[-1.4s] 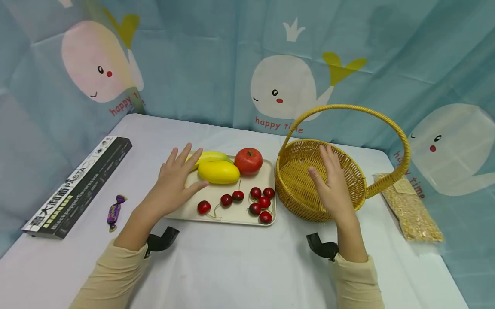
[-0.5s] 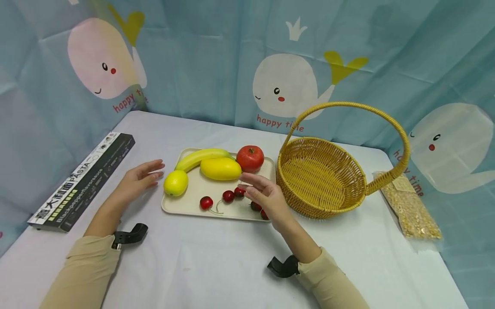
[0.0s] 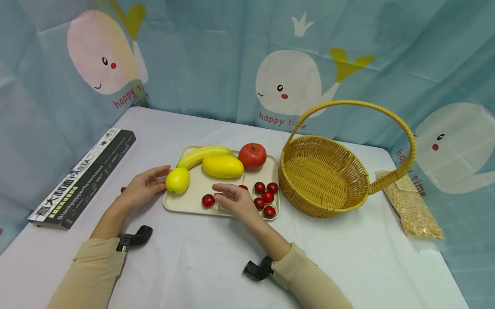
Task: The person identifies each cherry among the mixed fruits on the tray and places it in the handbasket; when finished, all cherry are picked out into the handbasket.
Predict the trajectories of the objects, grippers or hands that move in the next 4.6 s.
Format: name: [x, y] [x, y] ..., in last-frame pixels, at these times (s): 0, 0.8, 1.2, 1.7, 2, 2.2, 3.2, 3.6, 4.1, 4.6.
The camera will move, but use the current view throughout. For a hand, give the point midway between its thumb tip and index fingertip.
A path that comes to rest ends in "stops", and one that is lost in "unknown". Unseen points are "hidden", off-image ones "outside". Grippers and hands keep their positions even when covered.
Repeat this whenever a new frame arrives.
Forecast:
red cherry: [208, 201] [207, 203] [208, 205] [248, 182] [313, 172] [324, 173] [307, 187] stops
right hand: [208, 194] [198, 204] [198, 204] [245, 180] [307, 170] [320, 171] [315, 177] [319, 171] [293, 181] [260, 211]

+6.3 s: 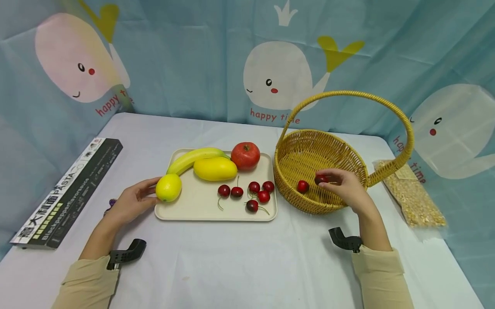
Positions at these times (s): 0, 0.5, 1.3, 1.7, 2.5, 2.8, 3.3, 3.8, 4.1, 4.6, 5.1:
red cherry: [321, 179] [320, 183] [321, 199] stops
dark red cherry: [252, 206] [252, 206] [252, 206] [252, 206] [252, 207] [252, 211] [253, 209] [315, 168] [325, 172] [317, 181] [315, 182]
right hand: [314, 180] [311, 185] [310, 182] [287, 179] [244, 213] [245, 214] [247, 211] [311, 169] [320, 172] [315, 179] [316, 174]

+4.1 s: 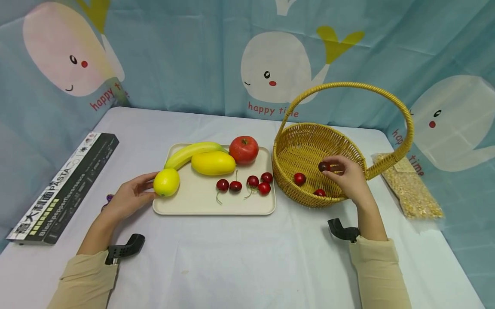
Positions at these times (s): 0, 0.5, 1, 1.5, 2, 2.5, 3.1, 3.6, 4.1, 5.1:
dark red cherry: [324, 167] [316, 175] stops
red cherry: [235, 186] [235, 186] [235, 186] [235, 186] [235, 186] [234, 187] [262, 164] [315, 160] [312, 165] [306, 171]
right hand: [319, 166] [314, 173] [315, 169] [266, 166] [228, 182] [223, 190] [253, 164] [307, 157] [305, 163] [256, 159]

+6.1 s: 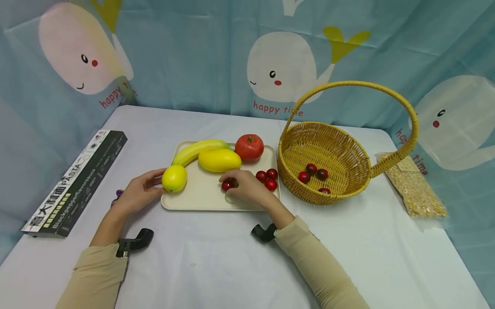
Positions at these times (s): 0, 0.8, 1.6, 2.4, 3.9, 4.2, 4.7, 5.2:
red cherry: [227, 185] [305, 160] [315, 180] stops
bright red cherry: [271, 184] [271, 184] [271, 184] [271, 184] [267, 195] [268, 190] [325, 166] [326, 173]
right hand: [217, 188] [297, 161] [314, 165] [308, 162] [256, 197] [259, 191] [317, 165] [320, 171]

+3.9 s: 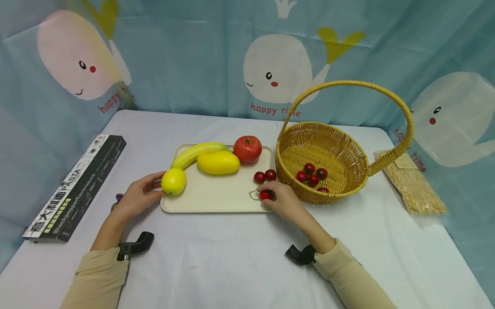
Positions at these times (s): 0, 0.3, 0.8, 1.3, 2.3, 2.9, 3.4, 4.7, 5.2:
bright red cherry: [265, 195] [266, 190] [323, 166] [324, 173] hidden [338, 188] stops
red cherry: [259, 177] [259, 177] [259, 177] [259, 177] [259, 177] [259, 177] [258, 178] [323, 167] [329, 173]
right hand: [254, 197] [257, 192] [314, 165] [318, 170] [293, 158] [246, 170] [247, 177] [315, 165] [322, 170]

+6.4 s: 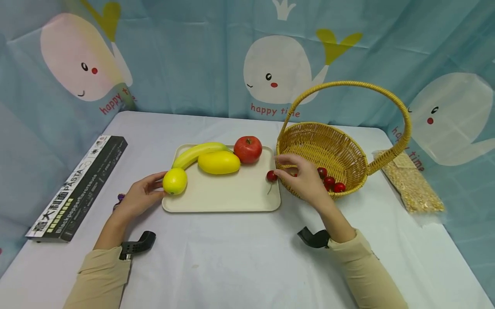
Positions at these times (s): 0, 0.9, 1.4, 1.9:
red cherry: [271, 176] [265, 182] [264, 186] [282, 165]
right hand: [271, 166] [253, 184] [254, 188] [273, 166]

